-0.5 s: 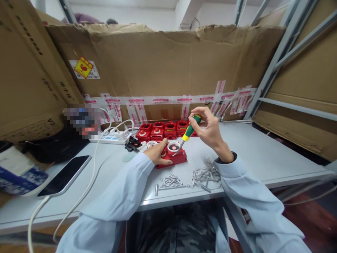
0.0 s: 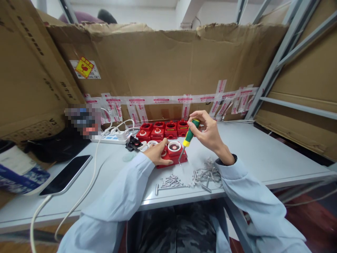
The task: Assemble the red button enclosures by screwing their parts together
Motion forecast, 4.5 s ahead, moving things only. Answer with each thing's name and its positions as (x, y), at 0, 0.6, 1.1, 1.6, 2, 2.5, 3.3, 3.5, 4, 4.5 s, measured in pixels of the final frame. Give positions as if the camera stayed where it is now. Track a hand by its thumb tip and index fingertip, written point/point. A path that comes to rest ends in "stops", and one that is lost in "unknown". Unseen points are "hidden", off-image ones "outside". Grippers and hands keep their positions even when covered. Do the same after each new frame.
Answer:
green and yellow screwdriver: (188, 138) (189, 138) (195, 133) (190, 133) (185, 133) (195, 130) (191, 134) (190, 136) (188, 138) (187, 136)
small silver screw: (181, 166) (182, 167) (179, 157) (175, 148) (179, 149) (184, 150) (184, 154) (184, 154) (184, 154) hidden
left hand: (173, 162)/(171, 145) (180, 163)/(176, 154) (186, 175)/(180, 172) (177, 149)/(177, 143) (175, 148)/(175, 144) (173, 159)/(172, 144) stops
right hand: (190, 124)/(191, 117) (191, 123)/(194, 116) (200, 117)/(205, 109) (196, 118)/(202, 112) (188, 124)/(191, 119) (192, 122)/(197, 119) (185, 128)/(192, 124) (184, 133)/(189, 126) (181, 133)/(185, 125) (180, 128)/(181, 121)

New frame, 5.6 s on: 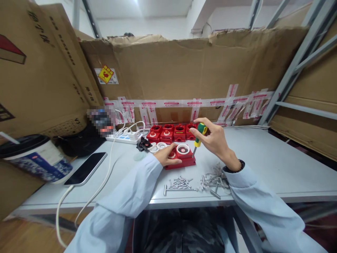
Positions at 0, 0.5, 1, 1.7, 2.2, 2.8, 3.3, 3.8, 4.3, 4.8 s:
green and yellow screwdriver: (199, 139) (197, 138) (197, 139) (197, 140) (197, 140) (194, 139) (196, 139) (195, 140) (195, 139) (185, 152)
right hand: (194, 129)/(194, 122) (195, 133)/(192, 121) (193, 134)/(193, 124) (192, 136)/(192, 125) (190, 136)/(191, 124) (189, 138)/(191, 125) (189, 139)/(196, 127) (193, 143)/(193, 127) (190, 140)/(195, 126) (182, 152)/(187, 138)

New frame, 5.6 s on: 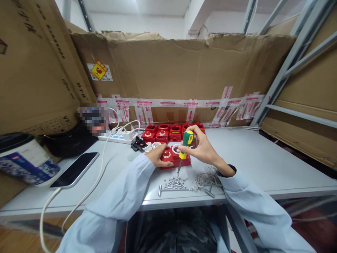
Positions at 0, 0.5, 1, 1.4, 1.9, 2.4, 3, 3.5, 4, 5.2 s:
green and yellow screwdriver: (184, 150) (191, 133) (184, 133) (183, 133) (180, 134) (175, 135) (177, 135) (176, 136) (173, 135) (172, 136)
red button enclosure with white ring: (175, 157) (183, 157) (184, 158) stops
small silver screw: (177, 176) (170, 150) (171, 148) (170, 149) (169, 151) hidden hidden hidden hidden hidden
left hand: (172, 165)/(171, 149) (178, 167)/(175, 143) (176, 168)/(173, 153) (177, 169)/(173, 154) (176, 168)/(173, 154) (176, 168)/(172, 154) (176, 168)/(172, 154) (176, 168)/(172, 154) (177, 168)/(172, 155) (176, 138)/(172, 133)
right hand: (180, 149)/(186, 135) (190, 128)/(204, 121) (181, 132)/(192, 123) (180, 132)/(191, 123) (177, 134)/(185, 124) (171, 132)/(177, 120) (173, 132)/(179, 120) (171, 131)/(175, 118) (170, 130)/(169, 118) (168, 129)/(170, 120)

